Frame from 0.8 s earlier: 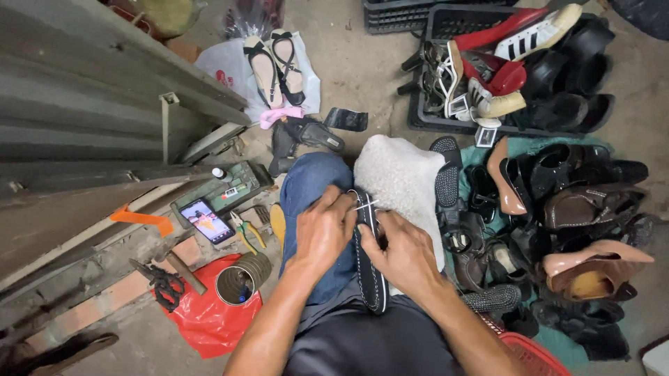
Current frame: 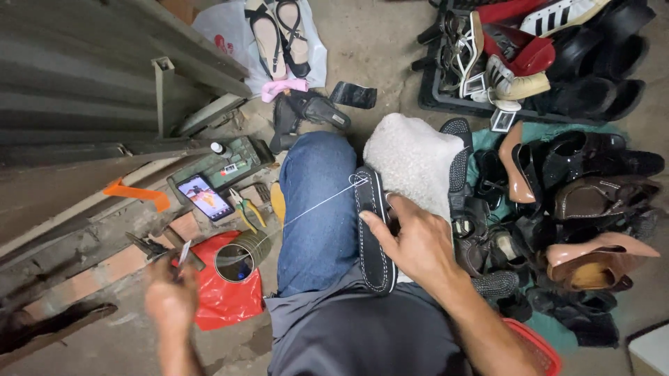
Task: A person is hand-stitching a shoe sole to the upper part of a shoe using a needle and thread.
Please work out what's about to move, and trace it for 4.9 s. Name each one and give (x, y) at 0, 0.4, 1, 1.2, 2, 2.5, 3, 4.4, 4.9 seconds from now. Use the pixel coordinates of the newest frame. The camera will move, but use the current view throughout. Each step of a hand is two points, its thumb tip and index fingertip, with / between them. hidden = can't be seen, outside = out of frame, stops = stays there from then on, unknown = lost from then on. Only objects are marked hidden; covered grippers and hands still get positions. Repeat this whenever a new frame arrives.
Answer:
black shoe sole with white stitching: (375, 231) (375, 232) (376, 235) (377, 233) (369, 237) (377, 226) (405, 221) (380, 236) (399, 233)
metal stitching needle with white thread: (183, 256) (360, 193) (364, 199) (366, 197) (359, 200) (213, 201) hidden (367, 222) (343, 194)
left hand: (187, 268)/(173, 255) (360, 206)/(360, 186) (355, 212)/(367, 193) (357, 209)/(368, 193) (350, 216)/(358, 199) (219, 204)/(210, 190) (202, 200)/(172, 178) (354, 218)/(351, 190) (328, 223)/(343, 201)
right hand: (369, 216)/(392, 199) (461, 197)/(467, 193) (421, 203)/(415, 228) (419, 194)/(406, 210) (363, 245)/(380, 210) (377, 243)/(391, 195) (417, 229)/(424, 191) (387, 233)/(389, 204) (413, 231)/(408, 208)

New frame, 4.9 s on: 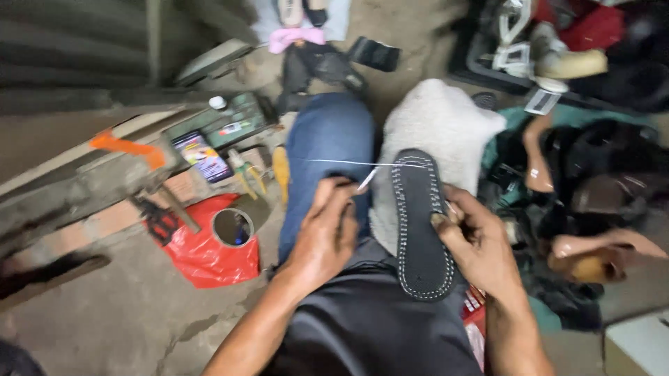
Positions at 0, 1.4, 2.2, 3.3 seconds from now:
black shoe sole with white stitching: (421, 223) (437, 229) (401, 230) (376, 243)
metal stitching needle with white thread: (367, 180) (429, 187) hidden hidden
left hand: (348, 211)/(367, 188) (397, 211)/(421, 198) (352, 193)/(385, 184) (354, 192)/(362, 195)
right hand: (438, 223)/(434, 197) (449, 229)/(447, 201) (396, 224)/(408, 185) (432, 231)/(422, 229)

